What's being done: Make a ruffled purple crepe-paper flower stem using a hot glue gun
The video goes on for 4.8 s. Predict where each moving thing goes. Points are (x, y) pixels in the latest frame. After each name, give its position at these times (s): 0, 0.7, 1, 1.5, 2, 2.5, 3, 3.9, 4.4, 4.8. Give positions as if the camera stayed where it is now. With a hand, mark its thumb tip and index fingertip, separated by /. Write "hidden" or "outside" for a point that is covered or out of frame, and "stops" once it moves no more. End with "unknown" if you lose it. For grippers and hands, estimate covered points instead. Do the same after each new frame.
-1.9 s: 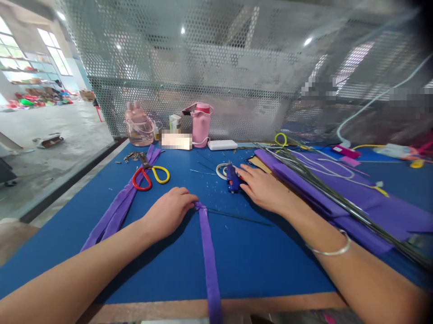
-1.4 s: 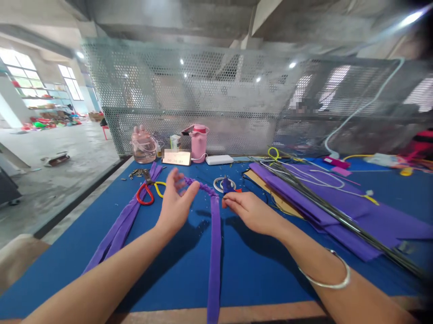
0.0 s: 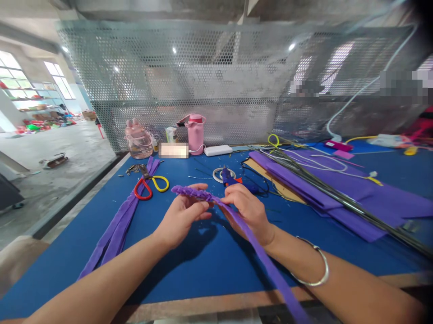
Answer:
blue hot glue gun: (232, 181) (232, 181) (232, 181) (232, 181) (232, 181) (232, 181) (232, 181) (226, 194) (219, 197) (219, 198)
wire stem with ruffled purple crepe strip: (212, 199) (211, 208) (210, 210) (213, 213) (209, 206) (200, 216) (200, 210) (200, 212) stops
left hand: (210, 204)/(208, 189) (208, 211)/(210, 219) (204, 212)/(202, 214) (210, 213)/(213, 218) (204, 205)/(210, 203) (200, 211)/(203, 215) (182, 186)/(185, 187) (196, 208)/(200, 209) (196, 210)/(201, 213) (196, 210)/(202, 213)
right hand: (221, 203)/(220, 207) (221, 211)/(217, 215) (215, 211)/(210, 208) (217, 208)/(215, 212) (209, 214)/(214, 224) (196, 247)/(214, 276) (245, 188)/(235, 174) (233, 194)/(233, 197) (225, 199)/(231, 204) (225, 201)/(226, 202)

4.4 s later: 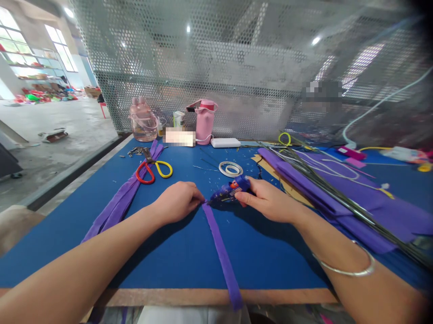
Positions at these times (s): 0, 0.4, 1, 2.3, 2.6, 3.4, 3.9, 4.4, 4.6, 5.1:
blue hot glue gun: (231, 190) (231, 190) (234, 191) (243, 171) stops
wire stem with ruffled purple crepe strip: (206, 206) (206, 206) (206, 206) (210, 189) (215, 177) (220, 189) (222, 190) (224, 193) (222, 191) (224, 194)
left hand: (200, 200)/(205, 204) (200, 200)/(205, 204) (200, 200)/(205, 204) (197, 184)/(206, 186) (198, 168)/(179, 150) (220, 184)/(219, 182) (219, 180)/(217, 178) (224, 188)/(212, 183) (221, 193)/(217, 184) (220, 199)/(219, 196)
right hand: (235, 193)/(239, 199) (234, 195)/(233, 196) (236, 196)/(234, 196) (226, 194)/(218, 179) (230, 185)/(221, 191) (230, 191)/(229, 198) (229, 196)/(228, 200) (233, 197)/(229, 202) (225, 192)/(234, 201) (229, 194)/(237, 174)

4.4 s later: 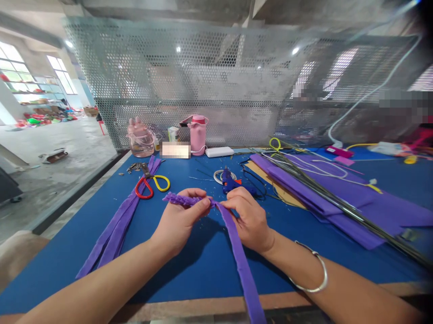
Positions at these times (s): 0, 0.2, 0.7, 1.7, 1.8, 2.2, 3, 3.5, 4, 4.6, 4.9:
blue hot glue gun: (231, 182) (231, 182) (231, 182) (231, 182) (231, 182) (231, 182) (231, 182) (231, 182) (231, 176) (227, 183) (242, 167)
wire stem with ruffled purple crepe strip: (214, 203) (212, 202) (215, 204) (214, 212) (215, 211) (213, 204) (218, 208) (205, 220) (204, 219) (205, 219) (200, 212)
left hand: (213, 199)/(204, 195) (212, 204)/(208, 195) (211, 209)/(211, 206) (212, 208)/(214, 214) (211, 208)/(216, 210) (204, 205)/(218, 202) (210, 211)/(216, 211) (205, 213)/(206, 216) (197, 212)/(201, 214) (198, 212)/(202, 215) (192, 206)/(196, 210)
right hand: (223, 207)/(220, 211) (216, 202)/(225, 210) (221, 204)/(226, 184) (217, 211)/(214, 223) (215, 212)/(213, 222) (221, 203)/(218, 216) (216, 210)/(225, 221) (243, 182)/(240, 180) (242, 182)/(238, 161) (242, 191)/(231, 178) (244, 174)/(241, 169)

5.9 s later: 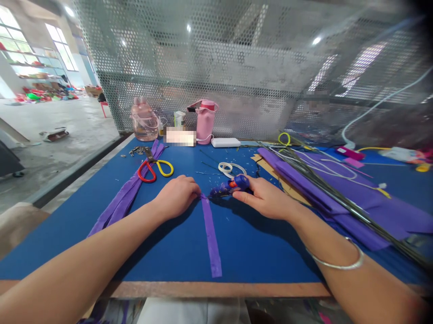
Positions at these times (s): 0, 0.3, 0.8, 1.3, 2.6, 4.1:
blue hot glue gun: (231, 187) (241, 184) (244, 194) (249, 192) (234, 195) (243, 173)
wire stem with ruffled purple crepe strip: (204, 199) (205, 200) (208, 199) (208, 199) (203, 200) (213, 181)
small white tape roll: (225, 167) (225, 167) (228, 166) (238, 169) stops
left hand: (197, 192)/(199, 197) (195, 194)/(200, 198) (218, 170)/(220, 169) (224, 165)/(237, 158) (198, 195)/(201, 199) (213, 172)/(209, 173)
right hand: (233, 193)/(234, 193) (243, 191)/(243, 192) (248, 201)/(245, 202) (251, 198)/(250, 201) (235, 203)/(234, 199) (231, 191)/(227, 203)

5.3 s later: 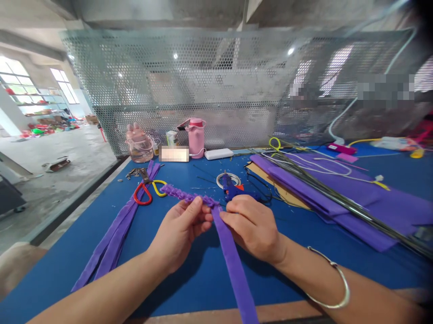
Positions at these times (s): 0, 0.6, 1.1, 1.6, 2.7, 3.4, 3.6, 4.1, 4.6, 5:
blue hot glue gun: (233, 188) (233, 188) (233, 188) (233, 188) (240, 174) (232, 191) (228, 200) (219, 211) stops
wire stem with ruffled purple crepe strip: (213, 205) (209, 208) (216, 226) (213, 228) (201, 217) (202, 221) stops
left hand: (206, 198)/(207, 208) (211, 207)/(209, 205) (206, 212)/(208, 201) (211, 226)/(210, 240) (195, 214)/(203, 219) stops
right hand: (225, 220)/(218, 222) (218, 205)/(224, 215) (227, 216)/(223, 222) (217, 219)/(218, 223) (241, 185)/(237, 170) (243, 193)/(238, 191) (242, 202)/(240, 201) (234, 214)/(230, 211) (232, 209)/(226, 205) (232, 209)/(228, 206)

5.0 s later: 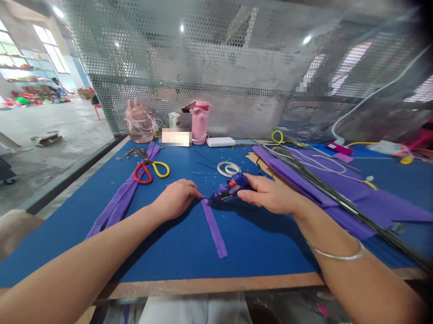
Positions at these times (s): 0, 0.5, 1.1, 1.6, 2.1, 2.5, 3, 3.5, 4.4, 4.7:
blue hot glue gun: (229, 188) (239, 167) (234, 171) stops
wire stem with ruffled purple crepe strip: (204, 202) (203, 198) (204, 188) (203, 186) (210, 187) (214, 187) (215, 188) (221, 198) (213, 200) (196, 199)
left hand: (198, 194)/(203, 200) (191, 195)/(203, 192) (187, 180)/(199, 183) (201, 170)/(197, 176) (211, 179)/(205, 180) (214, 186)/(209, 184) (216, 183)/(210, 183) (210, 197)/(208, 169) (212, 197)/(215, 203) (198, 192)/(195, 203)
right hand: (235, 192)/(230, 189) (242, 175)/(235, 166) (223, 195)/(215, 192) (221, 191)/(214, 198) (221, 189)/(221, 193) (220, 184)/(225, 194) (225, 197)/(221, 197) (232, 203)/(229, 206) (212, 201)/(211, 215) (204, 243)/(217, 245)

